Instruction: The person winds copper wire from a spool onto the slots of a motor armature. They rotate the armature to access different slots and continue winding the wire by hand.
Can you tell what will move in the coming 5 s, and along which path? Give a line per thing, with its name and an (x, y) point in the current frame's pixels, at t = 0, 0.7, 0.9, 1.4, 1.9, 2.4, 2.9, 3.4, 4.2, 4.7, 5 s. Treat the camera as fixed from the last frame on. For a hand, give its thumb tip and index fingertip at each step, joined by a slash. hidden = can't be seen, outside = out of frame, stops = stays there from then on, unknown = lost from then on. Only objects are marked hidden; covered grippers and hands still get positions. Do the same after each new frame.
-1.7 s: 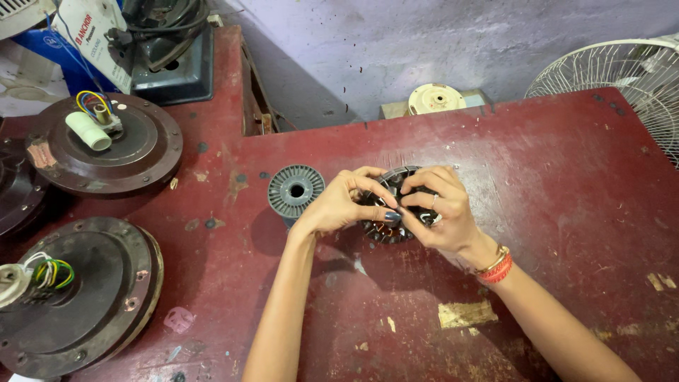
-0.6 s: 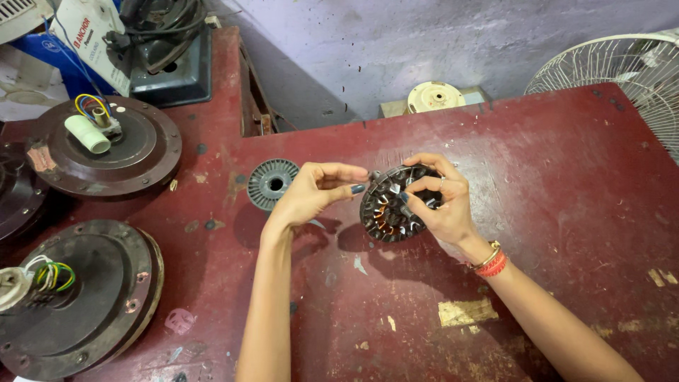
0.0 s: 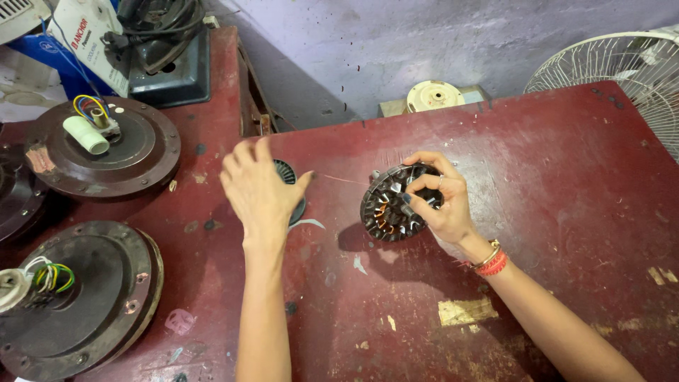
grey spool of copper wire: (284, 191) (270, 194) (260, 195) (234, 201) (252, 206) (227, 209) (263, 201) stops
left hand: (310, 173)/(265, 143) (293, 179)/(243, 155) (278, 191)/(247, 161) (268, 212)/(218, 157) (266, 221)/(245, 148) (245, 215)/(230, 163) (307, 215)/(297, 164) (364, 159)/(376, 159) (387, 167)/(405, 147) (383, 168)/(401, 143) (379, 170)/(395, 146)

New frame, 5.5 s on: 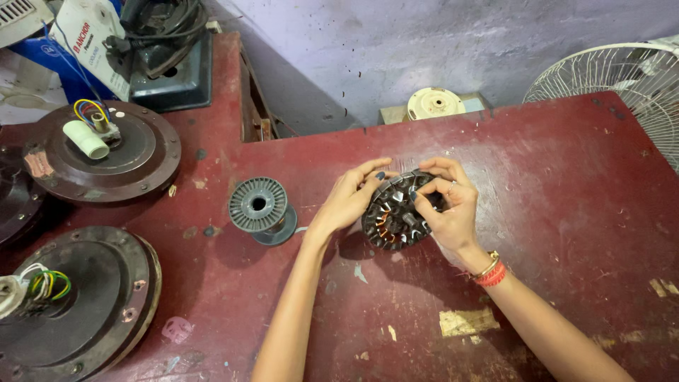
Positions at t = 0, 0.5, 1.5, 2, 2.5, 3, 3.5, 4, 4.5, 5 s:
left hand: (377, 178)/(389, 160) (370, 186)/(374, 161) (374, 178)/(386, 154) (377, 178)/(390, 154) (372, 176)/(386, 152) (385, 182)/(402, 168) (389, 183)/(395, 185) (383, 166)/(385, 160) (385, 167)/(386, 159) (392, 164)/(392, 158)
right hand: (416, 197)/(417, 197) (417, 195)/(418, 195) (413, 197)/(420, 173) (392, 223)/(389, 185) (395, 223)/(391, 196) (388, 230)/(389, 190) (387, 229)/(387, 194) (401, 213)/(396, 212) (403, 207)/(399, 205) (400, 209)/(393, 200)

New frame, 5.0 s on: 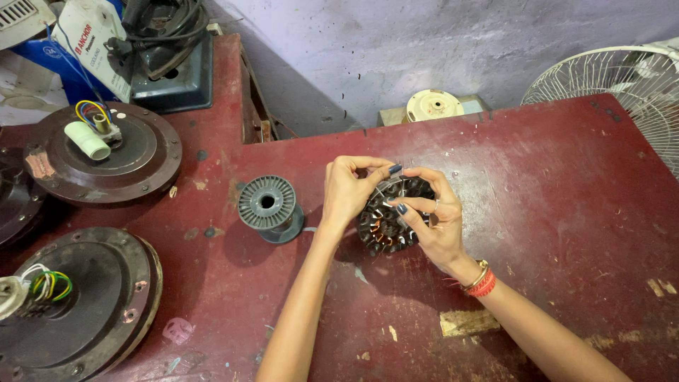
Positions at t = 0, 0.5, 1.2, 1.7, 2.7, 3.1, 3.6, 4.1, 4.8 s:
left hand: (391, 166)/(391, 160) (386, 169)/(386, 163) (377, 181)/(379, 177) (356, 185)/(356, 182) (377, 190)/(377, 183) (377, 197)/(380, 186) (373, 208)/(387, 192) (370, 218)/(389, 205) (337, 213)/(341, 208)
right hand: (398, 211)/(392, 202) (400, 208)/(394, 201) (410, 204)/(404, 204) (413, 200)/(410, 202) (396, 212)/(400, 176) (388, 223)/(386, 192) (387, 226)/(384, 190) (389, 226)/(386, 208) (396, 221)/(399, 217)

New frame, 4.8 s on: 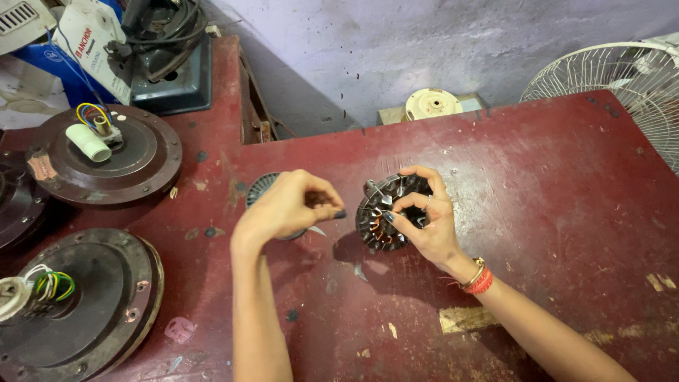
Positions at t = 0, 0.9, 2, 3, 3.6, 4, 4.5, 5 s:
grey spool of copper wire: (265, 196) (265, 197) (192, 245) (243, 139) (251, 194) (275, 200) stops
left hand: (335, 212)/(339, 206) (239, 228)/(251, 160) (162, 234)/(210, 191) (239, 131)/(205, 141) (241, 173)/(216, 168) (346, 203)/(350, 167) (368, 174)/(370, 178) (378, 161)/(378, 163)
right hand: (394, 219)/(397, 215) (401, 212)/(407, 212) (404, 203)/(409, 204) (404, 208)/(407, 209) (408, 208)/(412, 208) (406, 208)/(410, 208) (405, 214)/(406, 211) (399, 215)/(401, 212)

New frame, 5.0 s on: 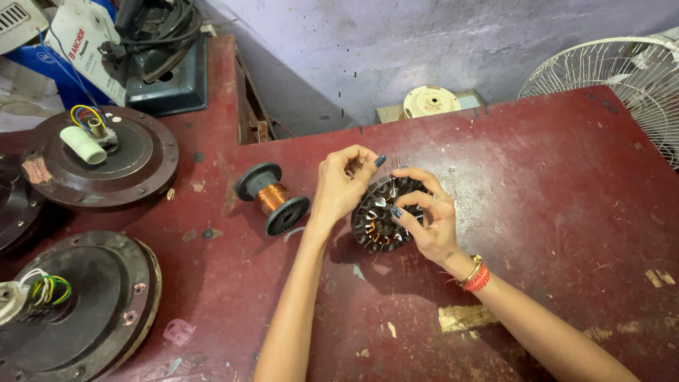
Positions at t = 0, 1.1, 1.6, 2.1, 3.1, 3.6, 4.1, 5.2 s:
left hand: (375, 161)/(374, 162) (358, 165)/(358, 166) (360, 174)/(357, 175) (342, 179)/(344, 178) (366, 201)/(367, 199) (379, 193)/(379, 189) (380, 178)/(389, 165) (380, 172)/(383, 163)
right hand: (396, 215)/(398, 211) (401, 201)/(398, 196) (401, 204)/(398, 191) (401, 204)/(401, 187) (394, 213)/(393, 188) (389, 227)/(385, 216) (396, 206)/(395, 202) (400, 200)/(397, 198)

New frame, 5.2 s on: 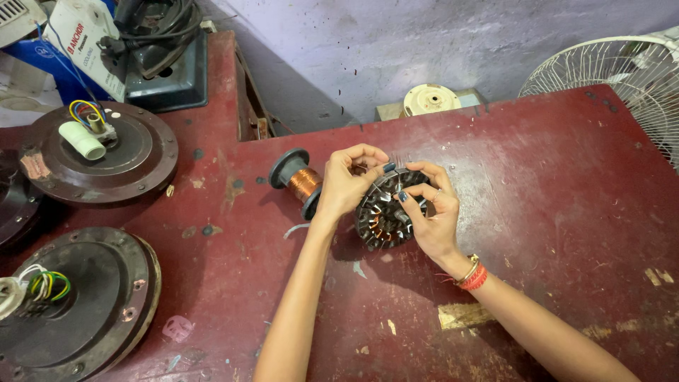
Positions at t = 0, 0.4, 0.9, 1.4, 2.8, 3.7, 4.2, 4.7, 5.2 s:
grey spool of copper wire: (303, 184) (303, 184) (303, 184) (303, 184) (266, 170) (292, 161) stops
left hand: (382, 169)/(384, 160) (375, 175)/(378, 166) (356, 190)/(360, 182) (363, 198)/(361, 192) (293, 171)/(243, 113) (318, 163)/(292, 108) (318, 164)/(290, 103) (323, 166)/(292, 104) (323, 162)/(291, 104)
right hand: (401, 197)/(398, 196) (402, 195)/(401, 193) (406, 193)/(403, 191) (405, 195)/(402, 188) (388, 157)/(381, 143) (335, 190)/(334, 181) (347, 184)/(344, 177) (349, 177)/(348, 172) (340, 187)/(336, 180)

